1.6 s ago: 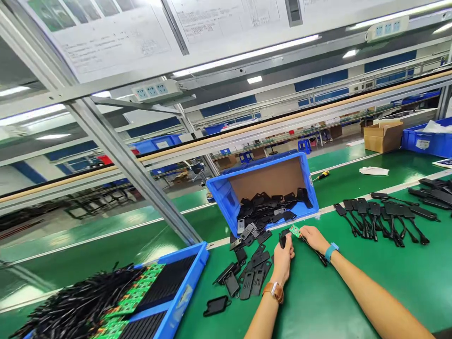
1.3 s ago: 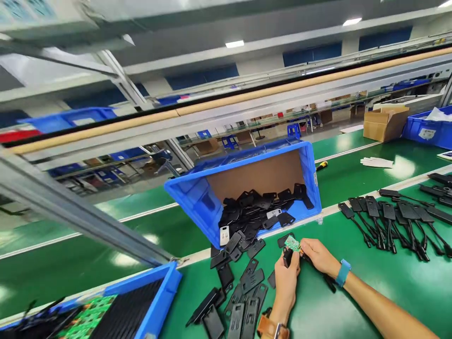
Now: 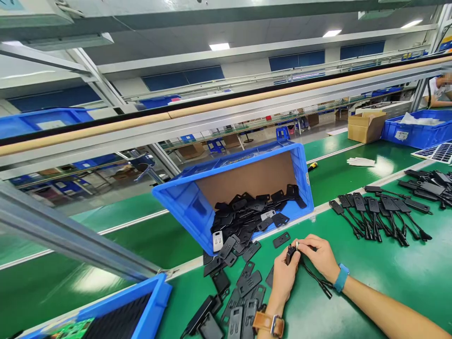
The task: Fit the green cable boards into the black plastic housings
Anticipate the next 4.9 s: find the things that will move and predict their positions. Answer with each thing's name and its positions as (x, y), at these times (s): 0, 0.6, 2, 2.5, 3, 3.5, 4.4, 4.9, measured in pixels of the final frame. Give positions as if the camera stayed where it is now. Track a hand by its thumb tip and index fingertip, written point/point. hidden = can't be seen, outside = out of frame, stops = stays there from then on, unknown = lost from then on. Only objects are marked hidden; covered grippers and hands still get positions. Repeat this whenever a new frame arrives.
small green circuit board with black cables: (295, 247) (297, 247) (296, 252) (295, 250) (294, 252) (295, 253) (289, 250) (286, 250)
left hand: (301, 252)/(298, 243) (298, 249)/(297, 241) (295, 249)/(299, 250) (289, 245)/(297, 244) (290, 246)/(297, 244) (292, 248)/(297, 245) (297, 247)/(297, 247) (289, 246)/(289, 243)
right hand: (299, 246)/(296, 246) (302, 239)/(304, 246) (302, 260)/(300, 260) (301, 260)/(299, 261) (301, 262)/(298, 261) (300, 263)/(296, 263) (298, 265)/(293, 265) (296, 267)/(297, 272)

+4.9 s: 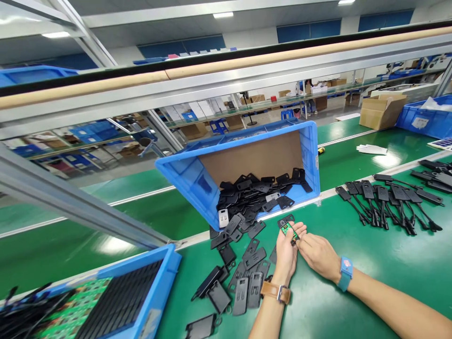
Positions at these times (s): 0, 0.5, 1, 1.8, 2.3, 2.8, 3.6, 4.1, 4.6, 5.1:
small green circuit board with black cables: (290, 231) (288, 233) (287, 234) (295, 232) (304, 227) (308, 221) (303, 227) (297, 229) (297, 236) (297, 241)
black plastic housing base: (288, 230) (287, 232) (286, 233) (294, 232) (302, 225) (307, 219) (302, 227) (298, 230) (298, 237) (297, 244)
black plastic housing cover: (273, 255) (273, 255) (273, 255) (273, 255) (273, 255) (281, 245) (290, 240) (297, 232) (297, 237) (298, 250)
left hand: (294, 227)/(293, 224) (290, 226)/(290, 224) (290, 227)/(289, 226) (297, 228)/(300, 225) (301, 232)/(300, 224) (278, 250)/(276, 249) (287, 232)/(292, 229) (299, 237)/(295, 225) (299, 236)/(295, 231) (299, 236)/(300, 232)
right hand: (299, 246)/(299, 251) (298, 250)/(297, 250) (298, 249)/(295, 248) (299, 241)/(302, 245) (304, 235)/(308, 240) (308, 228)/(310, 230) (307, 227)/(302, 235) (302, 237)/(298, 235) (300, 243)/(295, 235) (298, 246)/(295, 246)

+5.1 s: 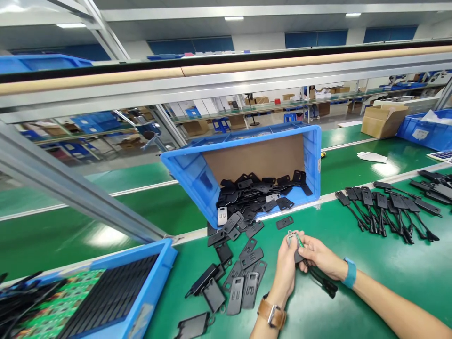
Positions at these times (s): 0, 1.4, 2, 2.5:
black plastic housing cover: (297, 251) (302, 247) (295, 236) (300, 238)
right hand: (297, 248)/(293, 248) (300, 264)/(293, 232) (298, 246)/(302, 247) (300, 245)/(304, 248)

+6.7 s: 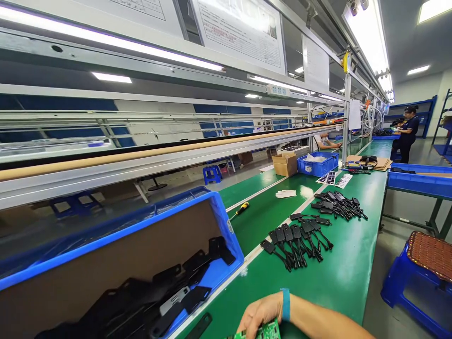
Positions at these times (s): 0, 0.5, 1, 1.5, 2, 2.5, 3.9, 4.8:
green circuit board panel with black cables: (260, 332) outside outside outside outside outside outside outside
right hand: outside (233, 317)/(241, 318) (237, 320)/(242, 323) (238, 321)/(243, 324) (238, 317)/(245, 326) (237, 332)/(240, 329) (237, 321)/(244, 327) (238, 313)/(253, 326)

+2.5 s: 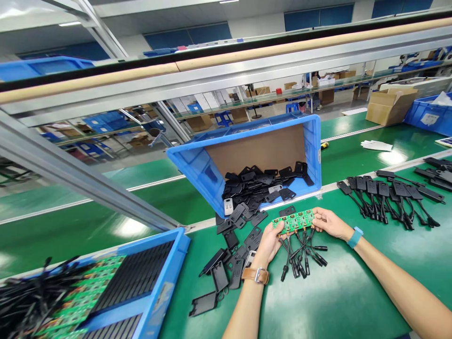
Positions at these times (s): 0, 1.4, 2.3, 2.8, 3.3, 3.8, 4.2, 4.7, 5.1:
green circuit board panel with black cables: (294, 222) (294, 224) (300, 232) (299, 232) (303, 239) (306, 242) (307, 243) (306, 242) (309, 235)
left hand: (286, 222)/(285, 220) (285, 220)/(288, 220) (299, 230)/(297, 225) (299, 228)/(297, 224) (308, 233)/(306, 228) (315, 236)/(309, 238) (297, 226)/(303, 238) (296, 227)/(302, 241) (309, 233)/(316, 230)
right hand: (311, 221)/(311, 220) (312, 215)/(314, 221) (314, 211)/(321, 224) (314, 211)/(315, 221) (311, 214)/(319, 230) (307, 219)/(317, 237) (305, 222)/(308, 233) (300, 227)/(309, 247) (311, 219)/(314, 234)

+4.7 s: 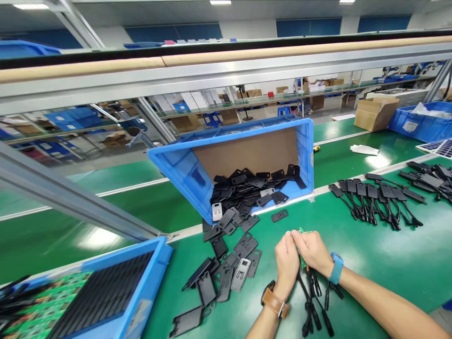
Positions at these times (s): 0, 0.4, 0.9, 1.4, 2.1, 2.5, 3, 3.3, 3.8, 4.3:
green circuit board panel with black cables: (300, 247) (303, 240) (296, 237) (296, 234) (293, 235) (292, 236) (282, 230) (289, 235) (294, 227) (294, 228)
left hand: (290, 232)/(296, 246) (303, 237)/(310, 235) (295, 232)/(297, 224) (298, 233)/(296, 224) (291, 230)/(293, 223) (289, 229)/(292, 224) (278, 227)/(280, 222) (287, 228)/(294, 230) (264, 232)/(262, 226) (236, 246)/(224, 249)
right hand: (294, 231)/(302, 252) (305, 223)/(308, 239) (302, 226)/(296, 225) (299, 226)/(296, 231) (315, 206)/(314, 211) (312, 197)/(314, 197) (291, 243)/(288, 236) (294, 241)/(293, 243) (299, 236)/(298, 238) (300, 238)/(298, 239)

